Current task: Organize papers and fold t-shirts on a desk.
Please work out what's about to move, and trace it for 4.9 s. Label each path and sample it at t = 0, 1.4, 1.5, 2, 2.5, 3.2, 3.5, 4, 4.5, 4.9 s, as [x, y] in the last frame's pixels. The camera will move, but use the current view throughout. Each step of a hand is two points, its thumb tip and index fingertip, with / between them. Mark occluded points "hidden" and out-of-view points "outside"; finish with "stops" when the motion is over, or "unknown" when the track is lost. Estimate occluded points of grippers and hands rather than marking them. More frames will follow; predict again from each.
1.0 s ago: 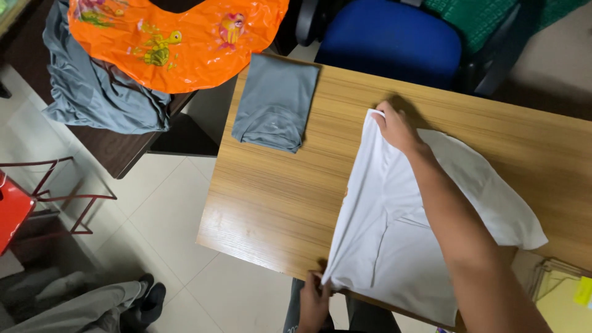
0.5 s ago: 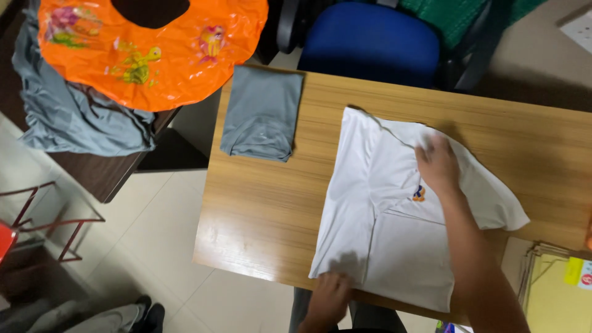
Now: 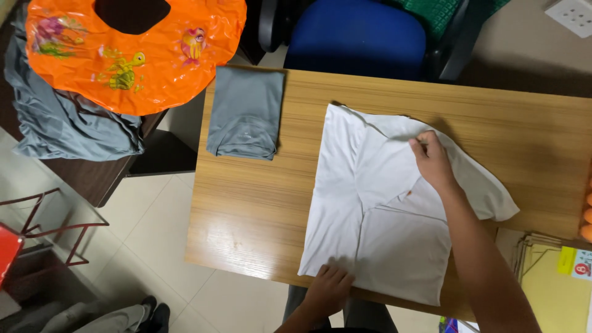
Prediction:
white printed t-shirt: [390, 202] [393, 204] [394, 204] [389, 204] [365, 202] [365, 196] [364, 217] [367, 196] [375, 177] [375, 171]
left hand: [347, 288]/[351, 279] [445, 310]/[452, 298] [447, 310]/[450, 300] [397, 311]/[401, 306] [334, 283]/[327, 272] [331, 292]/[342, 274] [326, 302]/[334, 297] [346, 180]/[339, 153] [360, 157]/[364, 140] [338, 217]/[352, 205]
right hand: [410, 142]/[417, 144] [508, 185]/[518, 184] [519, 179]/[527, 182] [456, 159]/[449, 154] [347, 155]/[345, 148] [363, 295]/[359, 268] [376, 314]/[367, 305] [398, 181]/[403, 169] [403, 168]/[413, 156] [409, 223]/[401, 209]

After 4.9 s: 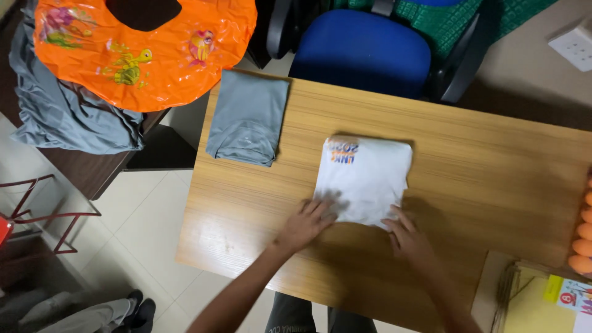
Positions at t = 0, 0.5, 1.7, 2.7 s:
white printed t-shirt: [363, 180] [366, 184] [317, 234] [216, 104]
left hand: [322, 224]/[337, 213] [340, 152]/[320, 136] [276, 206]/[283, 204] [231, 282]/[232, 284]
right hand: [393, 234]/[386, 219] [403, 162]/[425, 150] [351, 231]/[349, 224] [292, 276]/[291, 273]

